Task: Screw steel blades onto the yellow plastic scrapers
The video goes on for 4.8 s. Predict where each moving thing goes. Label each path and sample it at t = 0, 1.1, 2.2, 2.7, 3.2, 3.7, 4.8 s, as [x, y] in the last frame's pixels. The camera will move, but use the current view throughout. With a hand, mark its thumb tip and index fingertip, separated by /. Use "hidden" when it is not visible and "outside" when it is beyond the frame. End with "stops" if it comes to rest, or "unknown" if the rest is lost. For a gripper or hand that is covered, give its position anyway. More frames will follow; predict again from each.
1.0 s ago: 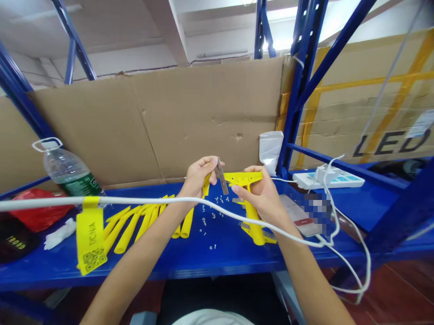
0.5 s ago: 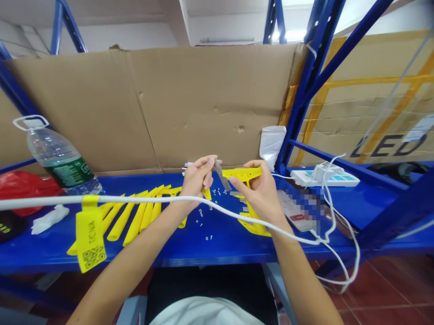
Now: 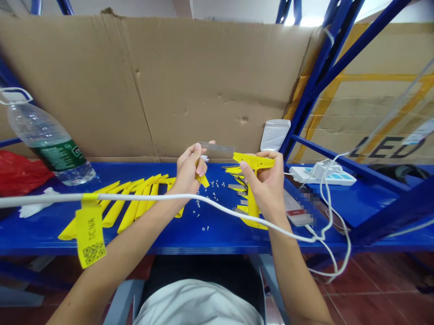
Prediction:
yellow plastic scraper handle: [252, 182] [249, 187] [246, 190] [249, 191] [249, 189] [251, 191] [242, 197]
steel blade: [217, 151] [232, 151] [240, 164] [244, 161] [244, 160] [246, 160] [233, 165]
yellow plastic clamp plate: [203, 180] [202, 163] [207, 170] [206, 169] [206, 174] [203, 176] [208, 179]
left hand: [201, 141]/[203, 151] [223, 151]/[222, 158] [231, 165]/[231, 168] [231, 164]/[229, 169] [228, 161]/[229, 162] [228, 160]/[228, 160] [217, 157]/[217, 151]
right hand: [240, 163]/[259, 157] [242, 161]/[251, 161] [231, 167]/[231, 170] [240, 162]/[238, 168] [237, 162]/[242, 189] [240, 162]/[245, 190] [226, 168]/[218, 176]

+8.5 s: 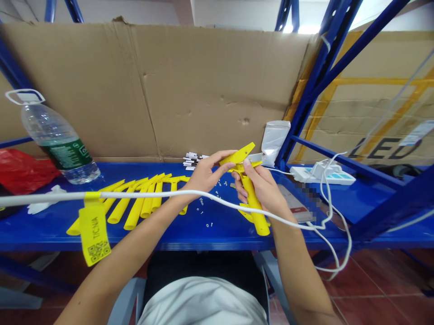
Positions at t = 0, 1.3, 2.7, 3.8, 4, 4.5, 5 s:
steel blade: [253, 158] [254, 165] [246, 167] [244, 162] [244, 162] [246, 160] [245, 156]
yellow plastic clamp plate: [238, 155] [241, 164] [231, 173] [240, 170] [241, 170] [241, 167] [244, 163]
left hand: [235, 164]/[239, 152] [233, 163]/[237, 162] [231, 171]/[229, 172] [238, 166]/[235, 165] [239, 167]/[238, 166] [236, 167]/[244, 158] [233, 157]/[233, 156]
right hand: [241, 157]/[237, 171] [232, 165]/[227, 183] [227, 175]/[230, 181] [233, 173]/[238, 175] [232, 173]/[237, 174] [232, 170]/[234, 176] [237, 164]/[233, 169]

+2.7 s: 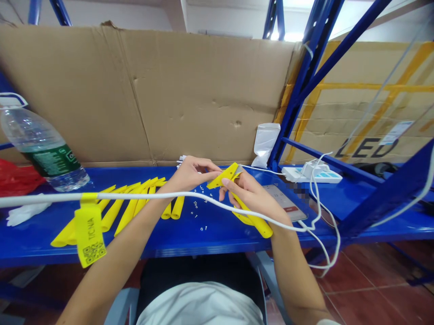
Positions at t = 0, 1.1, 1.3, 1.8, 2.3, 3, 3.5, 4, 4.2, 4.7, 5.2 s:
yellow plastic scraper handle: [243, 202] [247, 200] [246, 200] [242, 200] [240, 194] [243, 188] [249, 188] [244, 188] [243, 188] [241, 189] [241, 192]
steel blade: [238, 170] [235, 165] [235, 164] [237, 162] [236, 159] [237, 155] [242, 153] [236, 154] [235, 154] [232, 155] [229, 156]
yellow plastic clamp plate: [223, 176] [232, 173] [233, 172] [233, 170] [235, 166] [236, 164] [242, 160] [237, 161] [235, 162] [232, 162] [229, 163]
left hand: [223, 174]/[222, 175] [230, 169]/[228, 168] [231, 169]/[230, 169] [228, 170]/[235, 161] [224, 160]/[225, 159] [225, 160]/[222, 156] [211, 185]/[209, 171] [201, 241]/[204, 233] [203, 246]/[208, 230] [191, 251]/[202, 249] [215, 175]/[218, 173]
right hand: [219, 178]/[223, 184] [225, 176]/[231, 177] [224, 176]/[229, 176] [223, 172]/[226, 178] [228, 167]/[226, 171] [236, 161]/[232, 176] [240, 160]/[243, 171] [234, 162]/[236, 173] [231, 163]/[235, 175] [229, 163]/[232, 175] [227, 165]/[231, 177]

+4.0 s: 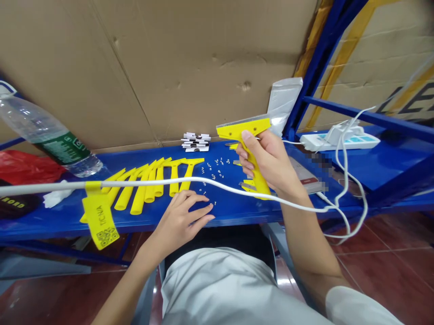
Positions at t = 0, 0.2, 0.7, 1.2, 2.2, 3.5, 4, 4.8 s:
yellow plastic scraper handle: [254, 161] [252, 161] [250, 162] [249, 166] [230, 172] [228, 171] [230, 169] [229, 173]
steel blade: [243, 120] [241, 121] [238, 122] [235, 124] [219, 138] [214, 141] [219, 138] [214, 143]
yellow plastic clamp plate: [243, 129] [241, 131] [238, 131] [235, 133] [217, 145] [215, 147] [220, 143] [216, 149]
left hand: [210, 215]/[213, 209] [212, 220]/[216, 206] [201, 225]/[211, 223] [218, 148]/[220, 145] [210, 148]/[212, 142] [197, 141]/[201, 156] [200, 190]/[203, 189] [200, 186]/[199, 185]
right hand: [240, 130]/[244, 145] [236, 132]/[243, 147] [234, 133]/[240, 147] [231, 135]/[238, 150] [209, 146]/[218, 155] [209, 146]/[223, 159] [215, 144]/[225, 154] [209, 148]/[220, 159]

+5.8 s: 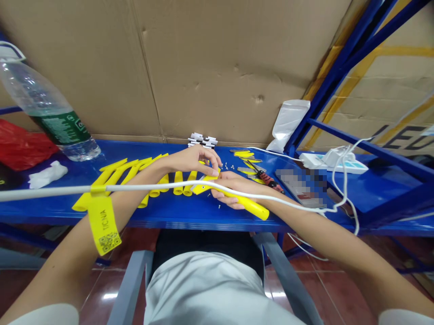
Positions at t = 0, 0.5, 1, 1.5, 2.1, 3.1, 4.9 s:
steel blade: [195, 185] [195, 192] [196, 199] [197, 193] hidden hidden hidden
yellow plastic clamp plate: [204, 184] [203, 190] [204, 197] [203, 194] [210, 174] [213, 170] [205, 187]
left hand: [219, 175]/[215, 174] [214, 183]/[217, 177] [213, 193]/[219, 182] [217, 183]/[215, 182] [221, 169]/[219, 170] [220, 168]/[224, 167] [219, 175]/[222, 170]
right hand: [207, 183]/[217, 193] [204, 191]/[216, 201] [206, 197]/[217, 207] [208, 193]/[218, 202] [210, 174]/[217, 185] [211, 172]/[214, 175] [208, 188]/[217, 196]

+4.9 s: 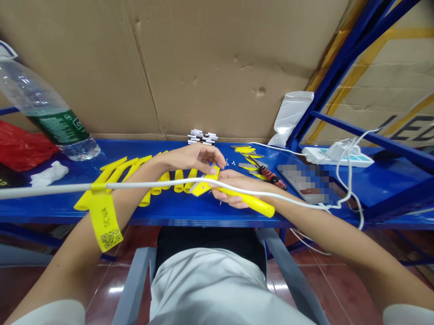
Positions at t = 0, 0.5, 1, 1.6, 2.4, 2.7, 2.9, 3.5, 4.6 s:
yellow plastic scraper handle: [234, 193] [236, 175] [233, 170] [198, 184] [181, 195] [181, 195] [181, 196] [186, 198] [196, 199]
steel blade: hidden [230, 140] [236, 136] [213, 144] [178, 157] [178, 157] [178, 157] [189, 165] [194, 164]
yellow plastic clamp plate: [205, 183] [230, 145] [237, 143] hidden hidden hidden hidden hidden hidden
left hand: [219, 172]/[223, 166] [238, 175]/[236, 151] [235, 174]/[242, 147] [208, 177]/[194, 157] [183, 189]/[172, 167] [182, 190]/[170, 168] [183, 190]/[171, 166] [189, 186]/[182, 168] [204, 190]/[191, 167]

